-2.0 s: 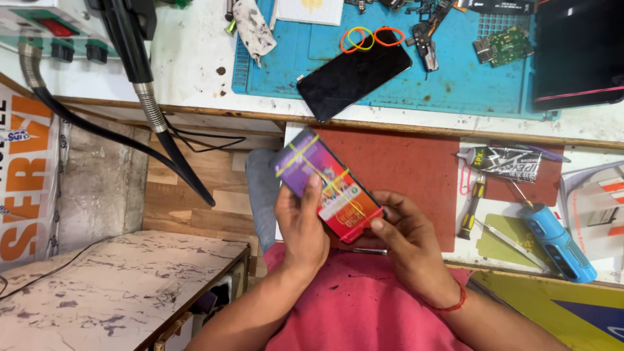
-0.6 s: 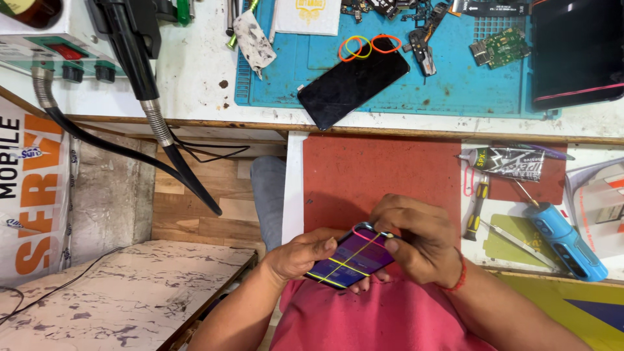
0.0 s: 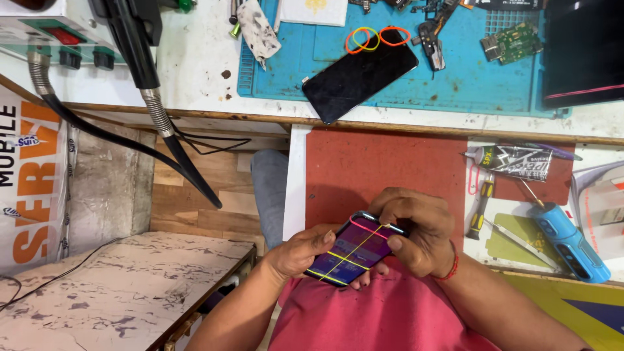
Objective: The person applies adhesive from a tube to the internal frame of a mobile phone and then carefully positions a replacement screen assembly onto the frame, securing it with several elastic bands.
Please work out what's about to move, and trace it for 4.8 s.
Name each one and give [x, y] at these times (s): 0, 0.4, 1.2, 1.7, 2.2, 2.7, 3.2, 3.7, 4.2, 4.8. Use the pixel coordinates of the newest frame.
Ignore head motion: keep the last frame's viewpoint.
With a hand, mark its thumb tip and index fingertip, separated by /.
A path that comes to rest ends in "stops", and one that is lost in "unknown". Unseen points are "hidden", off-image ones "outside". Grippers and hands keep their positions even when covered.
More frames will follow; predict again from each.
smartphone wrapped in elastic bands: [353, 251] [348, 246] [334, 227] [315, 192] [318, 197] [311, 215] [309, 211] [340, 234] [326, 218] [320, 175]
yellow rubber band: [366, 38] [366, 38] [366, 38] [366, 38] [366, 38] [366, 38] [382, 34] [387, 108] [392, 181] [323, 174]
left hand: [328, 233]/[376, 243] [322, 227]/[372, 237] [304, 216]/[346, 204] [268, 185]/[339, 168] [307, 193]/[325, 166] [303, 199]/[310, 191] [301, 197]/[305, 183] [338, 222]/[347, 202] [334, 206]/[340, 192] [310, 152]/[309, 141]
right hand: [389, 236]/[385, 222] [387, 226]/[366, 200] [392, 204]/[385, 175] [351, 254]/[363, 210] [406, 193]/[416, 169] [397, 44]/[399, 29] [386, 32]/[389, 33] [369, 196]/[358, 191] [553, 165]/[464, 137] [371, 225]/[375, 203]

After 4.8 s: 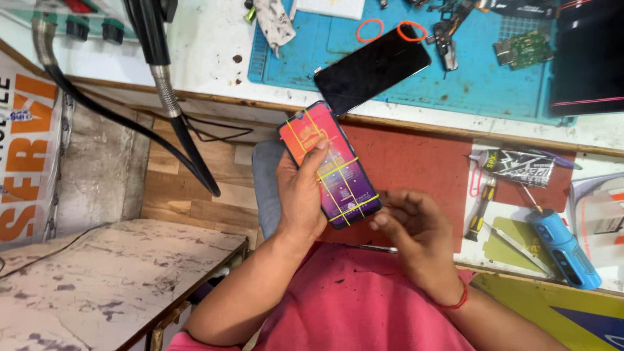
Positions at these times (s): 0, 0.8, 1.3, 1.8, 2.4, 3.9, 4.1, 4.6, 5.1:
smartphone wrapped in elastic bands: [330, 165] [344, 195] [331, 228] [325, 211] [320, 210] [318, 116] [340, 137] [381, 216] [371, 242]
yellow rubber band: [333, 164] [349, 188] [336, 224] [330, 208] [322, 207] [327, 119] [350, 138] [371, 199] [389, 248]
orange rubber band: [370, 30] [370, 30] [370, 30] [360, 14] [352, 125] [435, 173] [411, 224] [415, 221] [401, 241]
left hand: [321, 141]/[321, 130] [335, 194]/[347, 168] [328, 226]/[335, 215] [322, 211]/[327, 196] [317, 208]/[321, 189] [323, 105]/[330, 103] [342, 125]/[347, 120] [380, 225]/[373, 209] [374, 255]/[378, 237]
right hand: [377, 219]/[381, 198] [354, 245]/[347, 221] [418, 30]/[421, 21] [360, 32]/[365, 25] [369, 133]/[369, 137] [529, 284]/[523, 252] [455, 282]/[447, 228] [398, 227]/[394, 203] [376, 204]/[381, 195]

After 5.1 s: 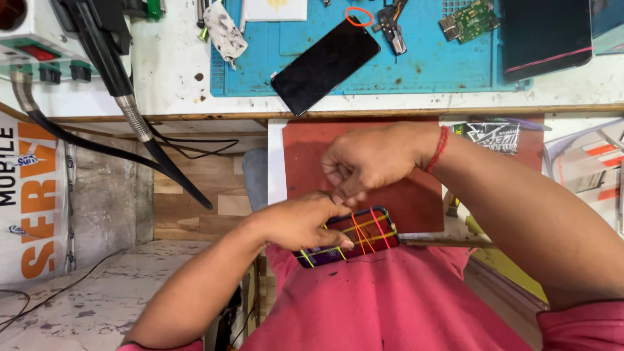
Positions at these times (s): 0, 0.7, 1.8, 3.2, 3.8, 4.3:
smartphone wrapped in elastic bands: [347, 237] [347, 189] [373, 189] [352, 207] [349, 209] [350, 213]
yellow rubber band: [361, 241] [346, 184] [380, 189] [352, 204] [348, 206] [348, 210]
orange rubber band: [362, 234] [343, 169] [372, 175] [345, 194] stops
left hand: [350, 250]/[355, 230] [337, 174]/[352, 160] [352, 189]/[337, 172] [309, 167]/[340, 163] [308, 162]/[352, 162] [313, 160]/[352, 179]
right hand: [340, 200]/[347, 190] [357, 215]/[372, 166] [417, 145]/[404, 120] [360, 228]/[377, 195] [361, 247]/[374, 193] [354, 253]/[371, 204]

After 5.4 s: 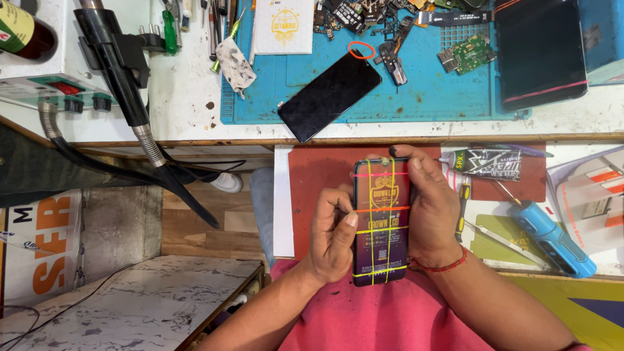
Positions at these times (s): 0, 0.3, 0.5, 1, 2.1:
smartphone wrapped in elastic bands: [380, 221] [364, 211] [349, 212] [341, 210] [356, 199]
yellow rubber band: [390, 220] [372, 210] [354, 210] [346, 209] [359, 196]
orange rubber band: [381, 209] [360, 205] [344, 202] [338, 203] [349, 192]
left hand: [353, 216]/[350, 214] [321, 192]/[361, 179] [302, 184]/[363, 180] [291, 184]/[363, 188] [327, 197]/[325, 176]
right hand: [417, 158]/[395, 149] [377, 162]/[357, 149] [396, 185]/[386, 167] [416, 221]/[411, 208] [388, 230]/[390, 204]

